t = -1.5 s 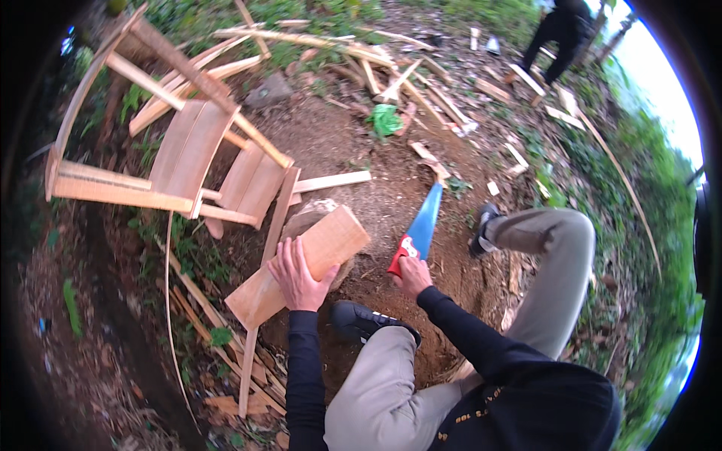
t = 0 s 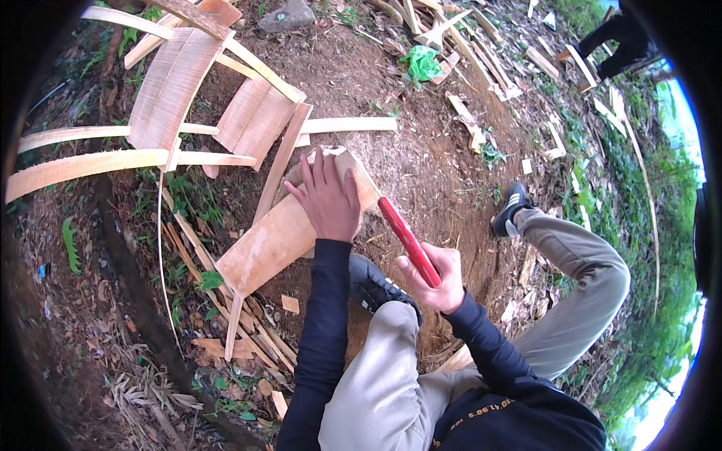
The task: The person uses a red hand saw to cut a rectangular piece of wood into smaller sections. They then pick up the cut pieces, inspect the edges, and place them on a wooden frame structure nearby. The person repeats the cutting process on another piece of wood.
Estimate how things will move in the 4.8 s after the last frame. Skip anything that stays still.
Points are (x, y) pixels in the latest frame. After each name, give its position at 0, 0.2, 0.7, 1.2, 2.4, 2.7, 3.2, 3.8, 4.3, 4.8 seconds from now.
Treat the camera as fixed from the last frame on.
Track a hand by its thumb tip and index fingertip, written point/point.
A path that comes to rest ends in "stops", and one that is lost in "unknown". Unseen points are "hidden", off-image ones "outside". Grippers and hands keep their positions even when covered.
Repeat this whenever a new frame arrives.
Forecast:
red-handled hand saw: (391, 214) (392, 209) (400, 212) (402, 201) (406, 228) (413, 235) (402, 218) (420, 246) (404, 214) (414, 226)
left hand: (348, 173)/(328, 155) (347, 171)/(328, 151) (352, 171)/(334, 154) (356, 166)/(340, 152) (351, 159)/(340, 156) stops
right hand: (396, 261)/(411, 266) (397, 261)/(415, 270) (411, 265)/(423, 273) (413, 260)/(423, 269) (412, 279)/(417, 285) (421, 286)/(425, 290) (415, 277)/(423, 282) (426, 298)/(433, 305) (418, 279)/(428, 286) (428, 284)/(438, 293)

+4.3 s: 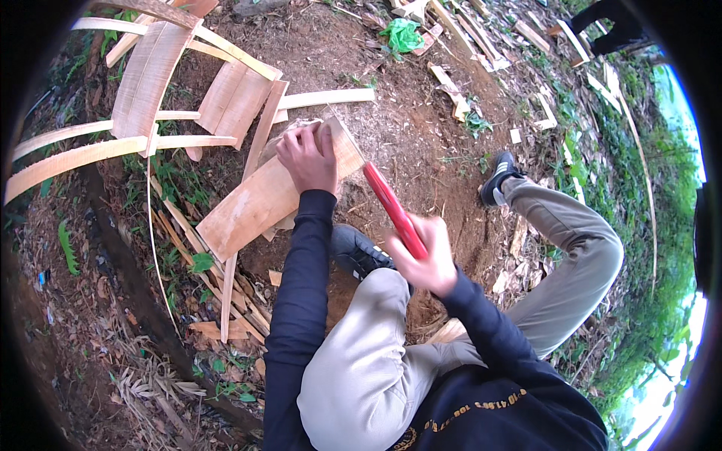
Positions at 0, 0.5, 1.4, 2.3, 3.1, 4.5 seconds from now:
red-handled hand saw: (375, 178) (385, 189) (382, 185) (423, 187) (404, 211) (397, 218)
left hand: (327, 130)/(316, 129) (325, 128)/(315, 126) (328, 129)/(317, 127) (326, 129)/(317, 125) (326, 129)/(314, 124) (341, 170)/(295, 129)
right hand: (391, 244)/(402, 251) (402, 248)/(413, 257) (400, 249)/(412, 260) (439, 257)/(448, 268) (419, 272)/(430, 281) (412, 274)/(419, 278)

